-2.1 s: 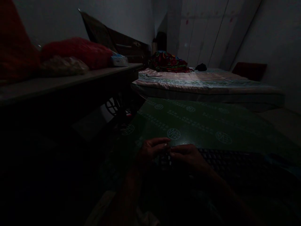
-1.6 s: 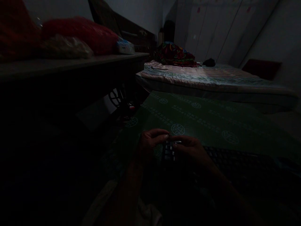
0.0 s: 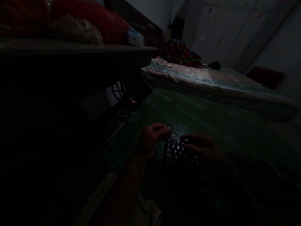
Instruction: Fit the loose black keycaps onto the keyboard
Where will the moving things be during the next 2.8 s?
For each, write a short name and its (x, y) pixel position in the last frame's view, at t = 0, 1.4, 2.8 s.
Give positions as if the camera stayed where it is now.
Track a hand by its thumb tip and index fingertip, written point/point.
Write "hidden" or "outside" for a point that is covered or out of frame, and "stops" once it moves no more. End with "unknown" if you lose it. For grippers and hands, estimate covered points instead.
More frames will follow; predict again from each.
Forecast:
metal keycap puller: (178, 136) (182, 130) (174, 128)
left hand: (172, 128)/(170, 131) (169, 138)/(173, 140) (166, 139)/(170, 139)
right hand: (183, 147)/(179, 142) (175, 133)/(174, 134) (170, 137)/(170, 138)

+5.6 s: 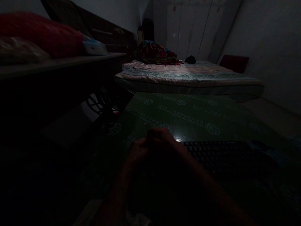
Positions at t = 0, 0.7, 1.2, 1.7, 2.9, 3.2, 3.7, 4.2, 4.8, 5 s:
metal keycap puller: hidden hidden hidden hidden (159, 121) (157, 121) (156, 121) (145, 130) (145, 137) (144, 138)
left hand: (153, 148)/(154, 145) (152, 145)/(152, 145) (150, 144)/(150, 146) (151, 146)/(152, 144) (153, 141)/(152, 138) (152, 143)/(152, 140) (149, 141)/(148, 139) (145, 138)/(142, 135) (146, 140)/(144, 138) (146, 141)/(144, 138)
right hand: (149, 139)/(152, 140) (146, 132)/(147, 137) (147, 128)/(149, 133) (151, 124)/(150, 132) (157, 120)/(151, 126) (154, 121)/(150, 127) (154, 120)/(150, 126) (147, 138)/(146, 140) (149, 141)/(147, 140) (149, 141)/(146, 141)

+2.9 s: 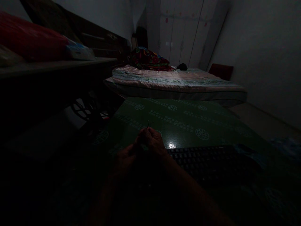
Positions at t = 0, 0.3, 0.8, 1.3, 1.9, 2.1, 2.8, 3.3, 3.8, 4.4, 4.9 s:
metal keycap puller: (147, 131) (145, 130) (144, 130) (133, 140) (133, 146) (133, 148) (151, 121) (148, 117) (148, 116) (149, 115) (162, 130)
black keycap: hidden hidden hidden (134, 146) hidden hidden hidden hidden hidden (134, 124) (134, 124)
left hand: (141, 151)/(142, 148) (140, 153)/(141, 150) (138, 151)/(137, 149) (133, 149)/(130, 145) (134, 151)/(132, 148) (133, 152)/(132, 149) (137, 154)/(137, 155) (138, 158)/(139, 158) (138, 159)/(140, 159) (139, 157)/(140, 158) (140, 156)/(143, 156)
right hand: (144, 129)/(140, 136) (142, 131)/(138, 137) (141, 130)/(138, 135) (134, 149)/(133, 150) (138, 151)/(135, 150) (138, 152)/(135, 151) (152, 127)/(151, 127) (148, 122)/(150, 121) (147, 121)/(150, 121) (150, 120)/(151, 120) (158, 127)/(161, 138)

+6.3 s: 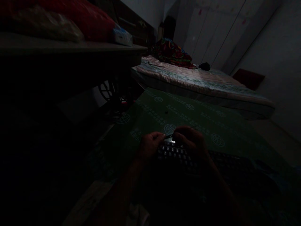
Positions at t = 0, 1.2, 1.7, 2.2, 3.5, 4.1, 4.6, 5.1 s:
metal keycap puller: (170, 136) (166, 140) (176, 131) (173, 132) (174, 132) (174, 132) (173, 133) (169, 133)
left hand: (166, 135)/(165, 139) (166, 136)/(161, 129) (169, 146)/(170, 146) (167, 144)/(169, 146) (166, 143)/(170, 144) stops
right hand: (174, 136)/(175, 135) (167, 148)/(167, 149) (175, 131)/(177, 133) (174, 136)/(173, 135) (175, 137)/(172, 135) (176, 136)/(173, 135) (174, 137)/(172, 136) (167, 133)/(169, 137)

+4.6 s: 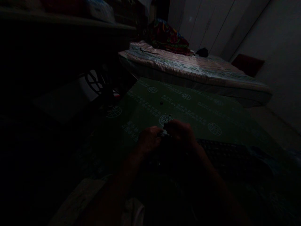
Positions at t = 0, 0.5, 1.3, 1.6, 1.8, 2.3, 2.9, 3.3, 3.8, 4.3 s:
metal keycap puller: (166, 125) (162, 125) (163, 121) (165, 121) (167, 122) (170, 122) (173, 120) (175, 118) (173, 117) (158, 127)
black keycap: hidden hidden hidden hidden hidden hidden hidden hidden (168, 127) (156, 129)
right hand: (167, 129)/(165, 128) (160, 125)/(162, 130) (164, 113)/(163, 124) (166, 114)/(166, 125) (167, 115)/(167, 125) (173, 112)/(171, 124) (175, 113)/(171, 125) (179, 109)/(172, 123) (166, 113)/(166, 122) (157, 133)/(156, 134)

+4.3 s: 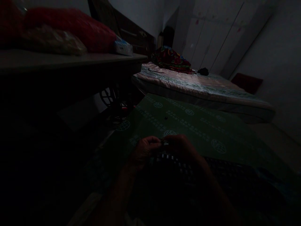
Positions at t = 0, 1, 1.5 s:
metal keycap puller: (166, 143) (171, 117) (170, 116)
black keycap: (163, 144) (169, 120) (169, 120)
left hand: (163, 145)/(160, 144) (155, 142)/(155, 144) (155, 142)/(155, 144)
right hand: (164, 148)/(163, 149) (172, 120)/(170, 120) (170, 120)/(168, 119)

